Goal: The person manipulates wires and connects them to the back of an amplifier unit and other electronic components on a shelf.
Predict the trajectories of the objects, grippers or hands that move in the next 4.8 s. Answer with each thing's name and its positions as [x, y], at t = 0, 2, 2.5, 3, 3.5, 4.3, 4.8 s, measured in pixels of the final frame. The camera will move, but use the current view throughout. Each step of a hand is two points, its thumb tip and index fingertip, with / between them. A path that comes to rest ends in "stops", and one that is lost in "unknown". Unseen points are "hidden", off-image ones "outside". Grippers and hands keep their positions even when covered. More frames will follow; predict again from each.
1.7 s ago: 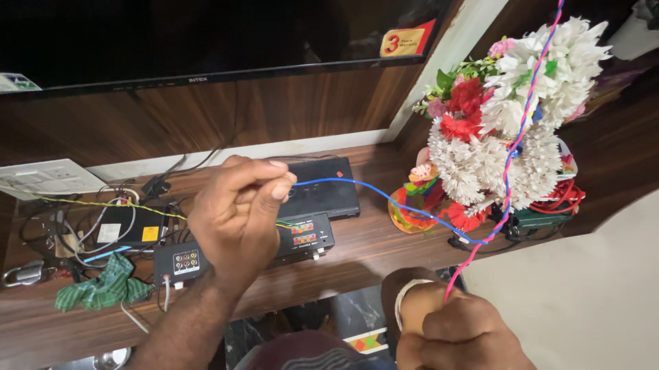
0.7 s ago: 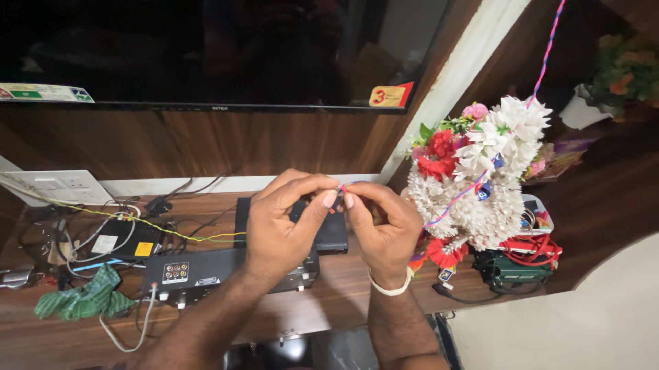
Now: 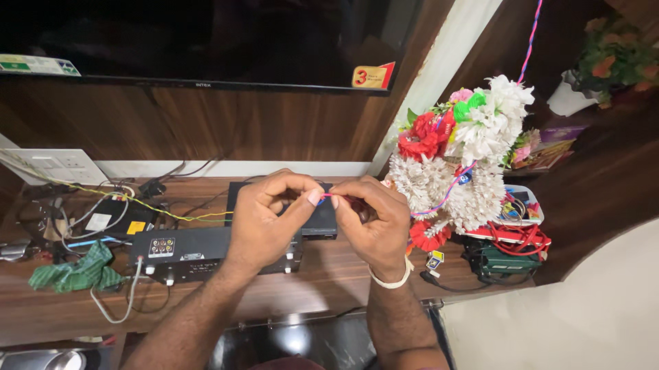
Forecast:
pink and blue twisted wire: [458, 178] [378, 159] [334, 118] [367, 86] [371, 91] [361, 100] [383, 91]
left hand: [315, 199]/[318, 192] [296, 355]/[297, 353] [258, 261]/[265, 244] [260, 134]/[261, 120] [264, 128]/[263, 117] [253, 132]/[246, 120] [256, 118]/[253, 115]
right hand: [335, 197]/[337, 190] [359, 312]/[367, 338] [287, 232]/[300, 240] [286, 132]/[288, 126] [276, 131]/[279, 124] [270, 140]/[272, 135] [322, 148]/[319, 150]

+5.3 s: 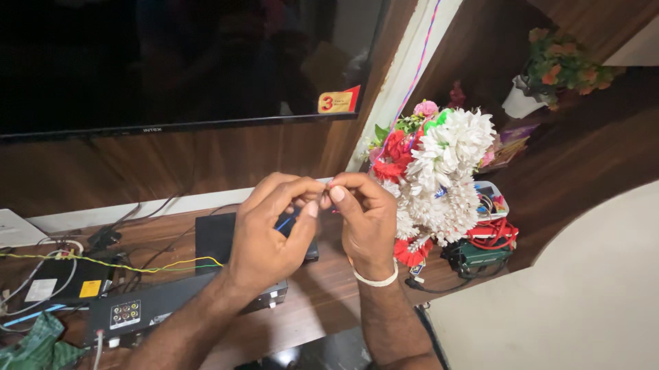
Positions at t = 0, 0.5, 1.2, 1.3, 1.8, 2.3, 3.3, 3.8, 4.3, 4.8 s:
pink and blue twisted wire: [394, 123] [394, 138] [398, 151] [398, 153] [399, 154] [399, 158] [405, 159] [399, 155] stops
left hand: [315, 208]/[321, 190] [341, 215]/[344, 208] [356, 226]/[355, 223] [358, 227]/[357, 223] [364, 232]/[362, 229] [375, 235]/[375, 234] [374, 216]/[371, 216] [361, 220]/[360, 220] [353, 221]/[350, 222] [351, 224]/[348, 223]
right hand: [336, 190]/[332, 184] [353, 211]/[344, 211] [364, 221]/[352, 224] [365, 222]/[353, 225] [369, 226]/[359, 228] [383, 227]/[367, 230] [381, 214]/[385, 212] [368, 216]/[366, 218] [359, 219]/[360, 219] [361, 221]/[365, 218]

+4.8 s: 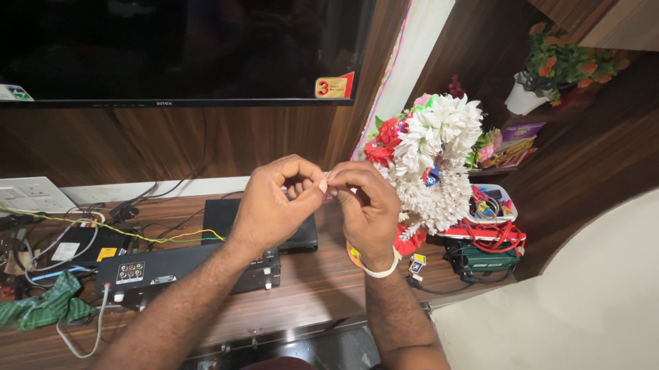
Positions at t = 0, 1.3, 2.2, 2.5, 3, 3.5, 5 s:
pink and blue twisted wire: [368, 123] [380, 123] [376, 119] [377, 117] [378, 116] [380, 115] [375, 121]
left hand: [323, 189]/[320, 188] [328, 181]/[329, 179] [316, 175]/[316, 174] [314, 176]/[315, 174] [313, 178]/[311, 178] [316, 179]/[315, 176] [307, 175]/[309, 176]
right hand: [331, 186]/[334, 181] [331, 182]/[330, 180] [323, 175]/[321, 174] [319, 175]/[317, 175] [319, 175]/[317, 176] [318, 175]/[316, 177] [315, 180]/[322, 173]

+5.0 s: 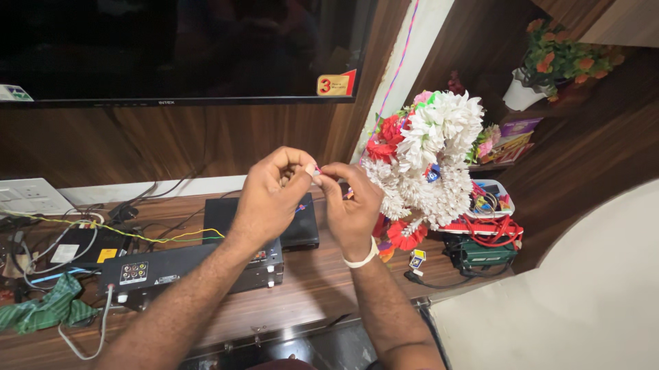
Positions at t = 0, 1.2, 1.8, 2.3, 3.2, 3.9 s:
pink and blue twisted wire: [380, 115] [370, 119] [363, 130] [350, 130] [377, 129] [369, 136]
left hand: [311, 170]/[313, 171] [316, 176]/[319, 176] [328, 182]/[330, 183] [331, 179]/[332, 182] [320, 187]/[324, 181] [311, 204]/[313, 204]
right hand: [320, 174]/[327, 168] [326, 178]/[328, 161] [341, 186]/[343, 181] [341, 186]/[342, 177] [331, 184]/[333, 181] [336, 197]/[325, 196]

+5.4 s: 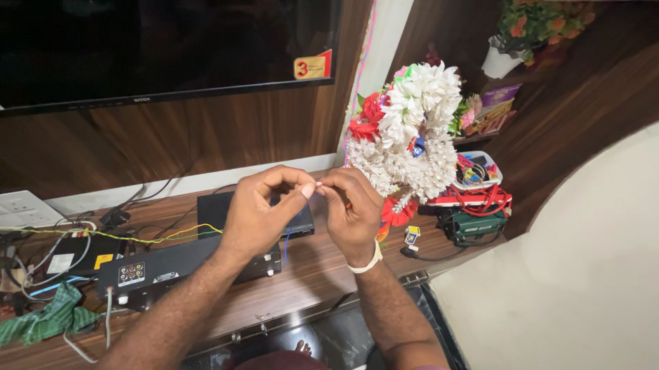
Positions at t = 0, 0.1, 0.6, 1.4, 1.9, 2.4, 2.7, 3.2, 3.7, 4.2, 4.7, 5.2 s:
pink and blue twisted wire: [348, 123] [347, 126] [330, 130] [327, 130] [322, 122] [319, 119] [318, 123] [346, 123] [339, 124] [346, 122] [344, 107] [328, 108]
left hand: [309, 191]/[311, 188] [310, 192]/[312, 187] [299, 198]/[296, 196] [264, 204]/[268, 194] [263, 202]/[268, 202] [291, 183]/[291, 181] [305, 189]/[301, 180] [314, 189]/[308, 182] [310, 190]/[304, 183] [303, 187]/[300, 178] [293, 183]/[286, 180] [270, 172]/[267, 171]
right hand: [320, 184]/[326, 181] [320, 184]/[325, 181] [309, 197]/[308, 197] [300, 202]/[287, 193] [279, 190]/[268, 185] [297, 191]/[302, 173] [314, 188]/[312, 176] [317, 185]/[320, 175] [314, 186]/[315, 176] [310, 183]/[313, 177] [293, 175]/[299, 171] [323, 170]/[324, 163]

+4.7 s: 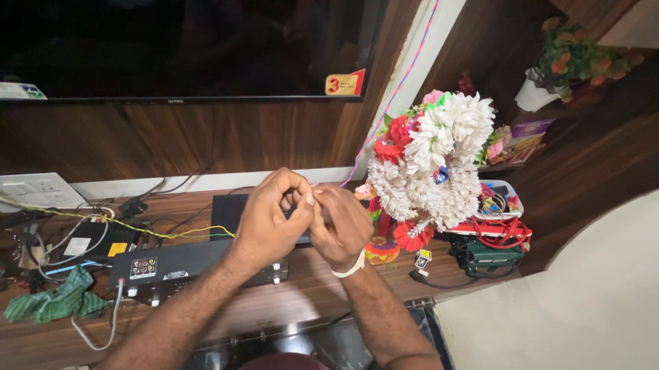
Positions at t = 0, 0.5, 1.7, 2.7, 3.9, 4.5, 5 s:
pink and blue twisted wire: [371, 132] [355, 131] [363, 140] [380, 124] [395, 122] [391, 124] [364, 129]
left hand: [310, 201]/[304, 197] [289, 186]/[286, 184] [313, 203]/[305, 197] [309, 183]/[307, 181] [289, 177]/[294, 182] [304, 189]/[303, 194] [304, 193]/[306, 191]
right hand: [311, 195]/[318, 191] [342, 192]/[344, 186] [314, 196]/[323, 192] [314, 181]/[321, 177] [315, 185]/[317, 170] [314, 193]/[312, 193] [322, 192]/[313, 195]

